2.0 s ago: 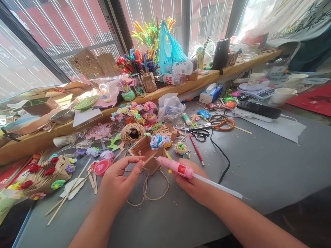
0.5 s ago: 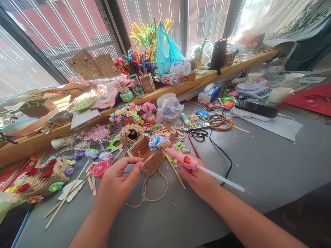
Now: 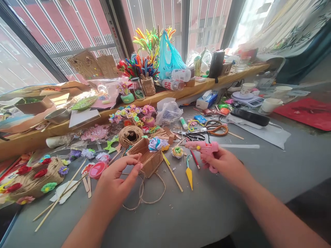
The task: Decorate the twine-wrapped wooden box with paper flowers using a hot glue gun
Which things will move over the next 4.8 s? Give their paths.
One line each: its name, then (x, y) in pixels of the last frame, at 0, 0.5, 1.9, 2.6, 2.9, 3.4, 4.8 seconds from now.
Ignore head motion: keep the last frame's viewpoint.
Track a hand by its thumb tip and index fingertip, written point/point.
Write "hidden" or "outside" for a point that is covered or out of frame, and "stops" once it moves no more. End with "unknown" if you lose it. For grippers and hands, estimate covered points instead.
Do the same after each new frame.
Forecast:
pink hot glue gun: (206, 149) (228, 150) (226, 148) stops
left hand: (140, 165)/(140, 166) (129, 192)/(127, 187) (138, 176)/(140, 174) (137, 176)/(139, 175) (138, 176)/(140, 174) (137, 175)/(139, 173) (135, 173)/(137, 174)
right hand: (198, 155)/(200, 158) (222, 149)/(239, 161) (162, 150)/(163, 152) (166, 146)/(162, 147) (162, 149)/(158, 148) (161, 150)/(158, 149) (160, 154)/(159, 150)

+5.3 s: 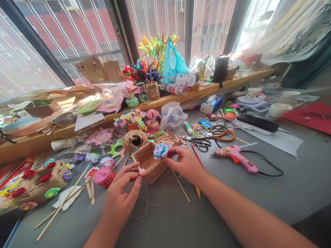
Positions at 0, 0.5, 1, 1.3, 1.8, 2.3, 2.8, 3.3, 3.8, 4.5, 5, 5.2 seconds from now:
right hand: (164, 159)/(164, 156) (168, 157)/(166, 156) (174, 156)/(170, 155) (178, 162)/(176, 163) (177, 163)/(181, 174) (162, 165)/(163, 155) (165, 158)/(163, 154) (167, 157)/(163, 155) (167, 158)/(165, 156) (196, 137)/(195, 146) (167, 164)/(169, 150) (160, 164)/(161, 156)

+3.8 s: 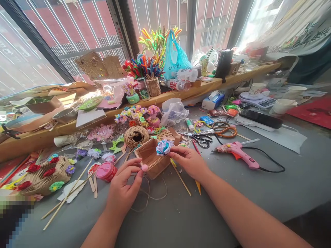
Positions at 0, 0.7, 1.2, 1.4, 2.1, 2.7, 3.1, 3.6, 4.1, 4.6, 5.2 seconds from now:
length of jute twine: (148, 195) (150, 194) (149, 194) (149, 194) (149, 195) (149, 196) (150, 196) (149, 197) (149, 198) (150, 195) (153, 188)
left hand: (141, 171)/(144, 173) (142, 170)/(144, 172) (141, 171)/(144, 171) (141, 171)/(144, 173) (140, 172)/(143, 174) (141, 174)/(144, 177) (143, 172)/(145, 175) (143, 174)/(146, 176) (142, 174)/(147, 176) (144, 170)/(148, 172) (145, 165)/(150, 165)
right hand: (168, 154)/(165, 152) (197, 133)/(195, 142) (167, 160)/(169, 146) (161, 159)/(161, 151) (158, 166)/(162, 151) (159, 162)/(163, 148) (161, 164)/(165, 147) (190, 152)/(184, 153) (173, 167)/(175, 178) (172, 176)/(171, 178) (172, 181)/(173, 180)

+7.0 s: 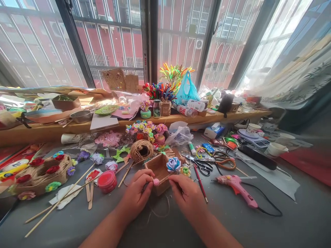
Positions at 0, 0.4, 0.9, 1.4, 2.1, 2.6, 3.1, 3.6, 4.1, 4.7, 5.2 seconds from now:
left hand: (152, 183)/(154, 186) (152, 183)/(155, 187) (152, 183)/(155, 187) (151, 182)/(154, 188) (152, 183)/(155, 186) (153, 182)/(156, 185) (147, 177)/(150, 178) (151, 181)/(154, 184) stops
right hand: (171, 182)/(165, 183) (168, 180)/(162, 182) (190, 173)/(186, 179) (179, 190)/(173, 186) (173, 201)/(166, 200) (188, 185)/(186, 185) (179, 188)/(174, 188) (177, 190)/(173, 193) (175, 190)/(181, 206) (165, 191)/(163, 171) (159, 202)/(163, 171)

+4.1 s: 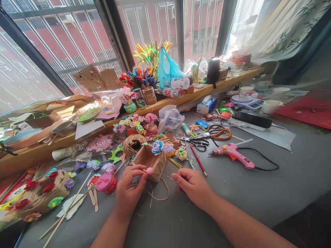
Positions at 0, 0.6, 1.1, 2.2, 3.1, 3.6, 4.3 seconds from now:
length of jute twine: (152, 196) (151, 196) (151, 194) (145, 199) (144, 199) (150, 194) (154, 195)
left hand: (145, 174)/(146, 175) (145, 174)/(146, 176) (145, 173)/(147, 174) (143, 173)/(141, 177) (143, 173)/(141, 177) (145, 172)/(146, 174) (153, 171)/(154, 174)
right hand: (170, 176)/(179, 188) (161, 179)/(156, 161) (157, 191)/(156, 161) (164, 159)/(162, 157) (173, 154)/(174, 160) (165, 167)/(169, 172) (161, 176)/(159, 178)

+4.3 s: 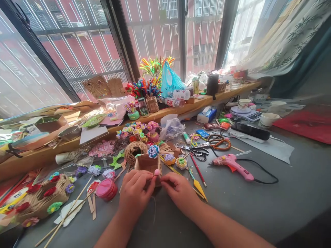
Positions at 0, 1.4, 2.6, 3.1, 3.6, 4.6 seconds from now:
pink hot glue gun: (232, 164) (241, 164) (178, 175) (178, 177) (177, 178) (177, 180)
left hand: (154, 179)/(154, 182) (148, 179)/(146, 183) (144, 178)/(141, 183) stops
right hand: (162, 184)/(159, 186) (237, 175)/(232, 168) (173, 176)/(173, 186) (172, 179)/(174, 188) (171, 178)/(175, 192) (171, 183)/(176, 194)

